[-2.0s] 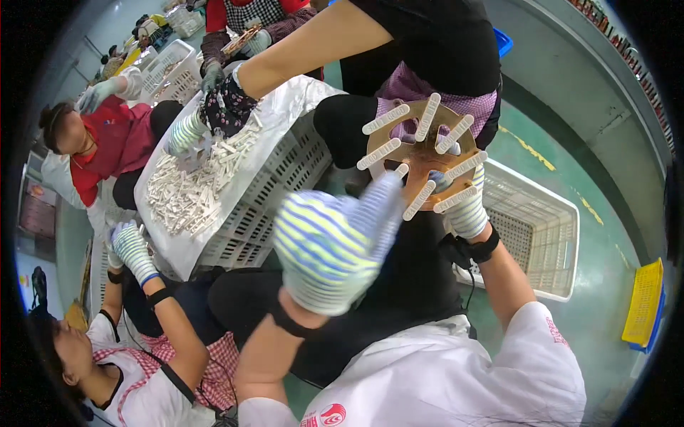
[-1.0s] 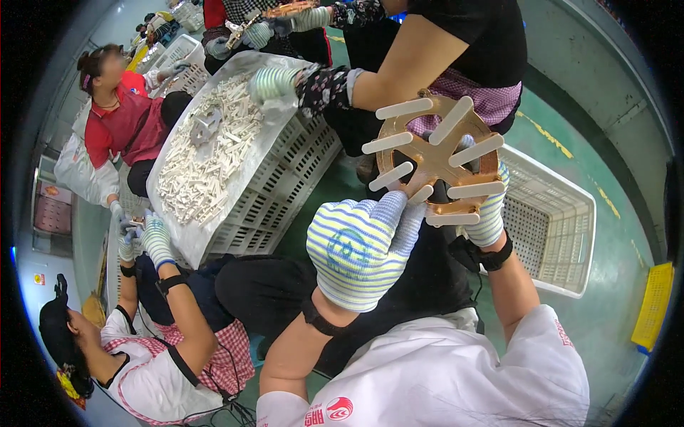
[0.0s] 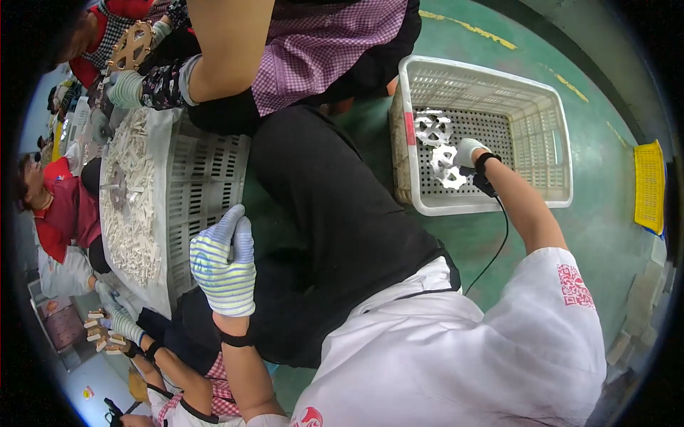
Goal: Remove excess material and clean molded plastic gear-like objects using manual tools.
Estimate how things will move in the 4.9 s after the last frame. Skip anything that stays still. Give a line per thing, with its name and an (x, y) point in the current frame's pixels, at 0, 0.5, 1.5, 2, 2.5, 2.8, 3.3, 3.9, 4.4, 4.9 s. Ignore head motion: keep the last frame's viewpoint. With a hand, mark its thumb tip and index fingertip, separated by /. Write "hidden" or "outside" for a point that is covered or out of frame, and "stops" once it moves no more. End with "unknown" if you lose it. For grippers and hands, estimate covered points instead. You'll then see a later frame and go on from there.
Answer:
shiny bronze wheel fixture with rim pegs: (118, 194) (118, 194) (118, 194) (118, 194) (118, 194) (118, 194) (96, 209) (133, 221) (147, 236) (142, 233)
left hand: (243, 222)/(239, 211) (244, 226)/(239, 218) (231, 213)/(235, 200) (243, 209)/(248, 199) (166, 219)/(175, 205) (134, 227)/(141, 211) (142, 208)/(149, 196) (159, 212)/(142, 206) (176, 241)/(162, 236) (160, 232)/(144, 224)
right hand: (453, 163)/(463, 165) (439, 165)/(434, 148) (452, 195)/(454, 199) (419, 171)/(415, 160) unknown

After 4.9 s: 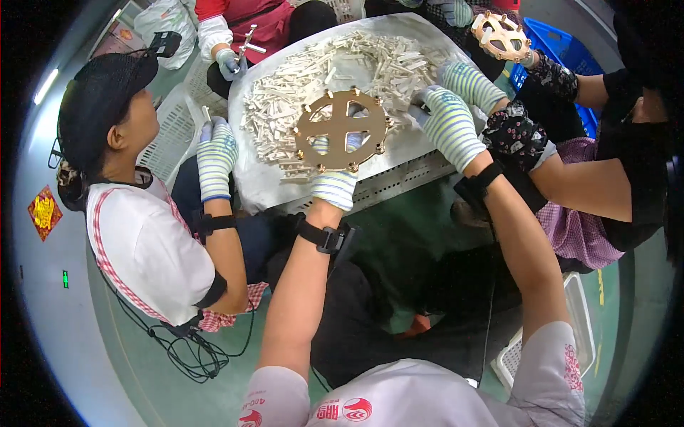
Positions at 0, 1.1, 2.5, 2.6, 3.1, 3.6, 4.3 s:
shiny bronze wheel fixture with rim pegs: (341, 131) (337, 144) (313, 158) (314, 159) (284, 145) (304, 155) (312, 154)
white plastic strip: hidden (397, 124) (352, 186) (351, 198) (311, 170) (309, 195) (323, 198)
left hand: (354, 152)/(348, 128) (360, 147)/(347, 114) (307, 165)/(317, 146) (322, 170)/(322, 145) (316, 164)/(308, 137) (339, 150)/(324, 120) (352, 148)/(339, 118)
right hand: (412, 109)/(416, 104) (413, 132)/(403, 143) (372, 187)/(363, 178) (374, 197)/(363, 187) (426, 100)/(415, 89) (406, 106)/(413, 99) (401, 120)/(395, 115)

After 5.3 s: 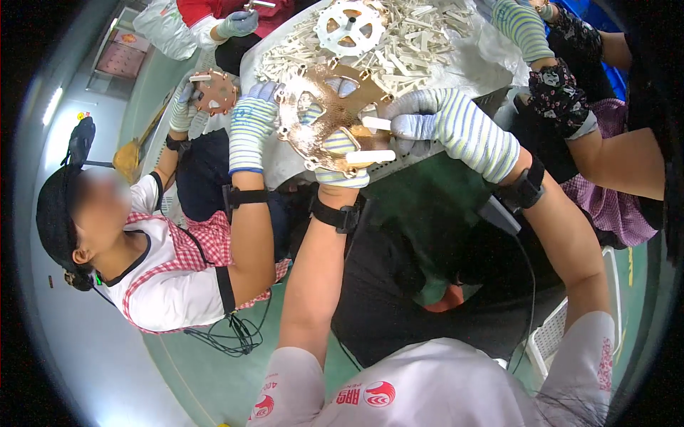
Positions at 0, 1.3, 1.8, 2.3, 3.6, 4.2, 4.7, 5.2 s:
shiny bronze wheel fixture with rim pegs: (333, 117) (335, 107) (359, 109) (364, 111) (344, 114) (330, 111) (357, 110) (374, 114)
white plastic strip: (370, 157) (325, 143) (353, 153) (354, 162) (353, 164) (298, 142) (317, 134) (335, 142)
white plastic strip: (377, 124) (353, 121) (386, 135) (387, 145) (381, 143) (333, 135) (349, 138) (369, 154)
white plastic strip: hidden hidden hidden hidden (384, 110) (357, 114) (377, 127) (400, 145)
left hand: (369, 130)/(359, 104) (367, 103)/(345, 77) (393, 115)/(379, 84) (403, 122)/(385, 85) (332, 112)/(366, 92) (309, 111)/(328, 85) (381, 113)/(368, 86) (395, 123)/(378, 87)
right hand: (396, 120)/(384, 118) (421, 92)/(422, 86) (416, 86)/(418, 68) (421, 99)/(419, 81) (408, 110)/(399, 104) (451, 66)/(445, 56) (420, 90)/(419, 81) (428, 103)/(424, 93)

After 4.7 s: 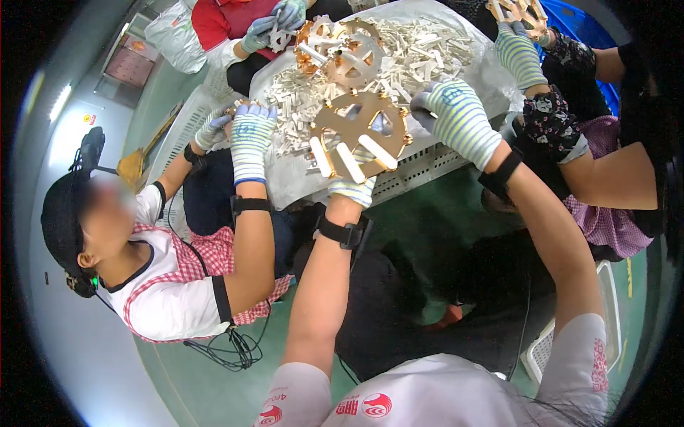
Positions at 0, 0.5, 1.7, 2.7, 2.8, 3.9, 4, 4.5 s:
shiny bronze wheel fixture with rim pegs: (359, 135) (375, 139) (343, 146) (347, 133) (355, 137) (354, 136) (350, 138) (341, 125)
white plastic strip: (321, 157) (338, 166) (333, 187) (299, 141) (305, 134) (310, 137) (305, 146) (297, 144)
white plastic strip: (351, 162) (370, 177) (366, 183) (329, 157) (330, 156) (319, 151) (322, 161) (324, 157)
white plastic strip: (377, 152) (400, 169) (384, 164) (365, 156) (362, 159) (336, 153) (347, 162) (355, 154)
white plastic strip: hidden hidden (382, 136) (385, 147) (390, 153) (361, 140) (371, 145) (376, 135)
left hand: (381, 138)/(369, 111) (395, 149)/(379, 113) (330, 155)/(354, 130) (370, 135)/(358, 114) (374, 138)/(364, 116) (372, 142)/(365, 115) (372, 142)/(358, 115) (358, 140)/(346, 116)
right hand: (419, 116)/(418, 107) (426, 129)/(422, 119) (400, 135)/(395, 139) (453, 102)/(446, 93) (442, 104)/(437, 94) (411, 131)/(407, 118) (411, 120)/(408, 114) (405, 115)/(391, 114)

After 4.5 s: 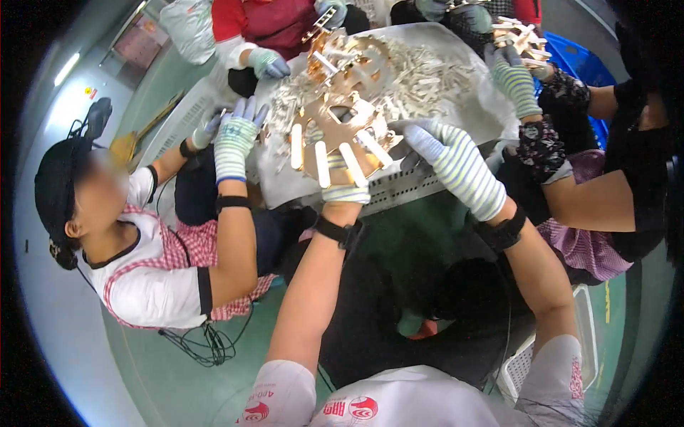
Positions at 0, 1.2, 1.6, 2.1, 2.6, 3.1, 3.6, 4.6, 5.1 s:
shiny bronze wheel fixture with rim pegs: (342, 135) (322, 141) (317, 139) (314, 137) (335, 143) (343, 142) (356, 144) (345, 140) (346, 143)
white plastic strip: (297, 147) (288, 154) (282, 149) (275, 138) (295, 146) (314, 154) (331, 152) (310, 147) (313, 161)
white plastic strip: (322, 163) (311, 165) (305, 161) (291, 156) (315, 161) (337, 167) (357, 169) (337, 162) (345, 173)
white plastic strip: (352, 163) (336, 160) (326, 158) (317, 161) (339, 164) (362, 166) (381, 169) (366, 162) (374, 165)
white plastic strip: (374, 148) (347, 139) (370, 138) (364, 150) (381, 145) (383, 142) (389, 153) (380, 144) (381, 141)
left hand: (357, 151)/(347, 127) (355, 141)/(343, 126) (349, 135)/(336, 120) (351, 139)/(339, 124) (356, 145)/(345, 129) (367, 142)/(356, 125) (382, 146)/(371, 124) (371, 142)/(364, 122) (387, 150)/(371, 122)
right hand: (408, 132)/(394, 130) (383, 145)/(382, 153) (387, 149)/(378, 141) (373, 165)/(368, 160) (399, 152)/(393, 147) (399, 155)/(393, 158) (405, 161)/(400, 160) (402, 151)/(402, 139) (395, 157)/(400, 142)

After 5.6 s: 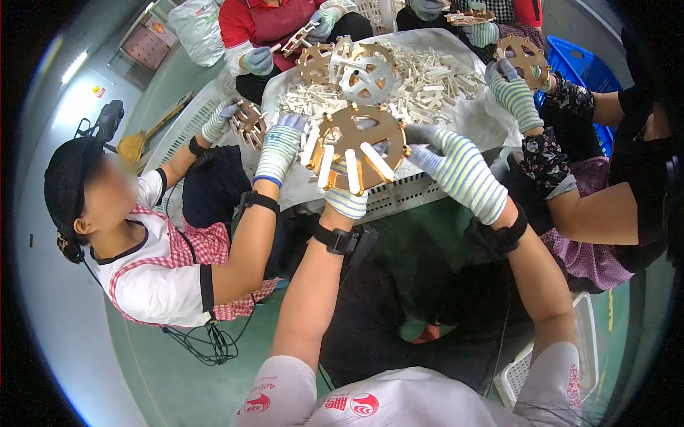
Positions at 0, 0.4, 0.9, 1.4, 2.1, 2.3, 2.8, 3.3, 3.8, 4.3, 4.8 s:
shiny bronze wheel fixture with rim pegs: (357, 146) (352, 144) (353, 145) (353, 144) (361, 150) (359, 151) (349, 152) (347, 154) (350, 156) (344, 157) (345, 147)
white plastic strip: (310, 146) (311, 153) (322, 170) (306, 144) (318, 138) (329, 115) (329, 114) (330, 113) (330, 112) (324, 113) (317, 114)
white plastic strip: (326, 165) (336, 169) (352, 180) (318, 160) (330, 158) (323, 136) (323, 135) (324, 133) (324, 132) (312, 134) (308, 138)
white plastic strip: (352, 171) (364, 169) (381, 175) (340, 164) (354, 167) (329, 159) (329, 158) (329, 158) (330, 157) (317, 159) (308, 160)
white plastic strip: (377, 160) (384, 155) (384, 150) (367, 153) (380, 163) (351, 173) (352, 174) (353, 174) (353, 175) (340, 174) (326, 173)
white plastic strip: hidden hidden hidden hidden (425, 128) (416, 131) (387, 158) (389, 168) (386, 184) (380, 179) (362, 173)
left hand: (371, 158)/(364, 133) (367, 142)/(363, 121) (358, 155)/(358, 127) (376, 152)/(370, 126) (381, 151)/(378, 128) (386, 153)/(377, 124) (380, 159)/(367, 130) (370, 161)/(360, 137) (367, 163)/(354, 136) (371, 165)/(358, 137) (348, 144)/(347, 122)
right hand: (411, 149)/(405, 136) (416, 141)/(412, 130) (396, 167)/(397, 150) (424, 130)/(413, 128) (434, 127)/(432, 122) (436, 132)/(423, 132) (409, 154)/(397, 167) (404, 162)/(396, 167) (399, 174)/(394, 178) (397, 168)/(391, 174) (463, 99)/(453, 94)

